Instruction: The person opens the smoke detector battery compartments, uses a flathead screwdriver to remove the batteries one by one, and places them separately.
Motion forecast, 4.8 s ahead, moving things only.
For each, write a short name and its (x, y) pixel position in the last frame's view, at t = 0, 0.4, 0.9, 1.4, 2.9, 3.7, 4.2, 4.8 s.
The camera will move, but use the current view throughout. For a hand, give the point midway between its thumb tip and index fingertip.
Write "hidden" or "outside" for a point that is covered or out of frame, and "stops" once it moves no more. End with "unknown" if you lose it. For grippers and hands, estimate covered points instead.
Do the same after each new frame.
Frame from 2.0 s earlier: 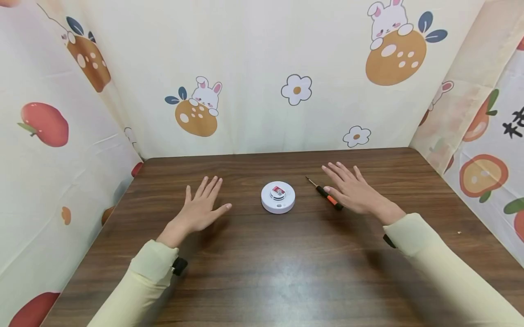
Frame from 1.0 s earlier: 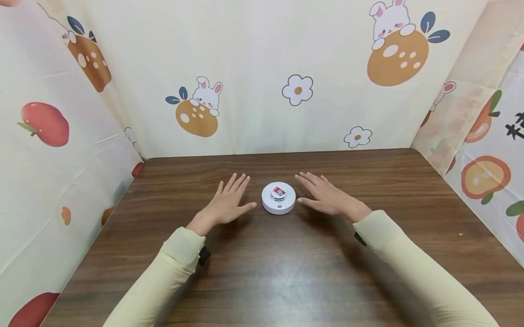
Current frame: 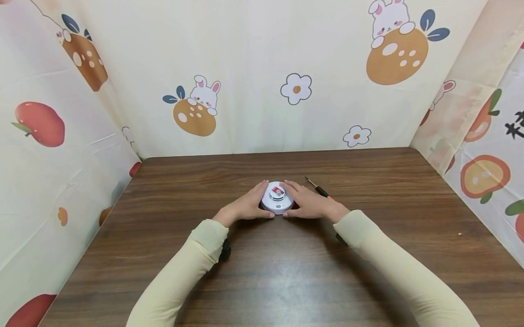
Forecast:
right hand: (282, 198) (283, 197) (284, 193) (285, 190) (292, 191) (293, 188) (293, 191) (292, 194)

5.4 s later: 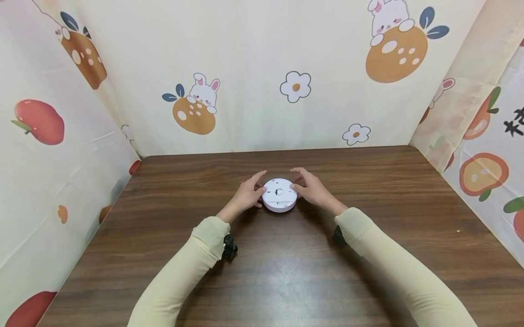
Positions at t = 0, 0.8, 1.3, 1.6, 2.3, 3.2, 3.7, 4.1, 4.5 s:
white battery cover plate: (279, 192) (280, 192) (280, 192) (280, 191) (280, 192) (280, 190) (288, 178) (299, 170) (313, 168)
left hand: (267, 182) (272, 197) stops
right hand: (291, 181) (289, 193) (289, 192) (289, 191) (288, 192) (289, 183) (299, 173) (311, 167) (324, 166)

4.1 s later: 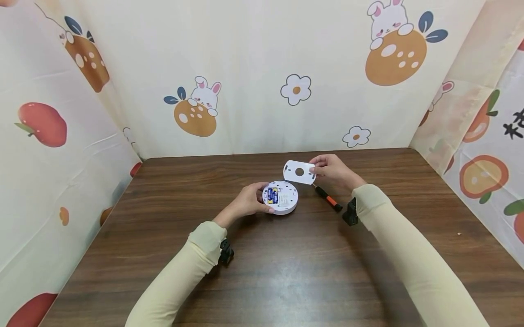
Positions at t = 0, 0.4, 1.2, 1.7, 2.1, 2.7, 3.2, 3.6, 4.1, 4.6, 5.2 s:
white battery cover plate: (300, 172) (313, 170) (324, 173) stops
black and orange screwdriver: (326, 196) (326, 196) (326, 196) (326, 196) (326, 196) (326, 196) (326, 196) (321, 193) (317, 189) (315, 189) (312, 194)
left hand: (272, 198) (272, 198) (272, 198) (272, 198) (272, 198) (272, 198) (270, 201) (260, 195) (266, 195) stops
right hand: (311, 169) (324, 168) (337, 172) (336, 174) (335, 175) (334, 174) (326, 178) (319, 192) (317, 192) (311, 193) (311, 199)

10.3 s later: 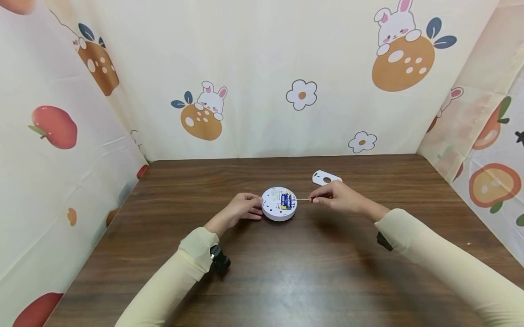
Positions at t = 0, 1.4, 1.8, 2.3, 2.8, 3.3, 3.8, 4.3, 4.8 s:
black and orange screwdriver: (314, 199) (310, 187) (306, 189) (313, 197) (313, 199) (314, 199) (320, 197) (329, 198) (330, 209)
left hand: (262, 202) (275, 203) stops
right hand: (313, 203) (311, 192) (308, 192) (312, 199) (312, 201) (312, 201) (318, 200) (328, 201) (328, 210)

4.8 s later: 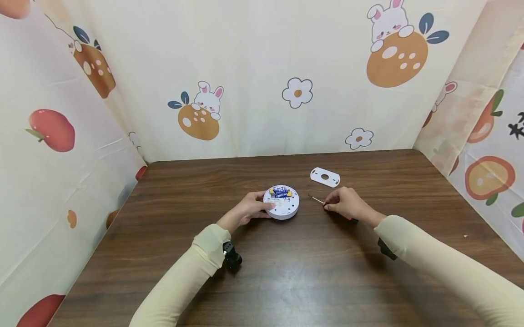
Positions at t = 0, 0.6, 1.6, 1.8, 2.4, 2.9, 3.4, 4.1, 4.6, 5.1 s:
blue and yellow battery: (282, 195) (282, 195) (281, 195) (280, 195) (283, 191) (291, 179) (296, 178) stops
right hand: (326, 207) (320, 200) (286, 196) (285, 196) (289, 192) (296, 179) (301, 178) (303, 180) (302, 178) (290, 180)

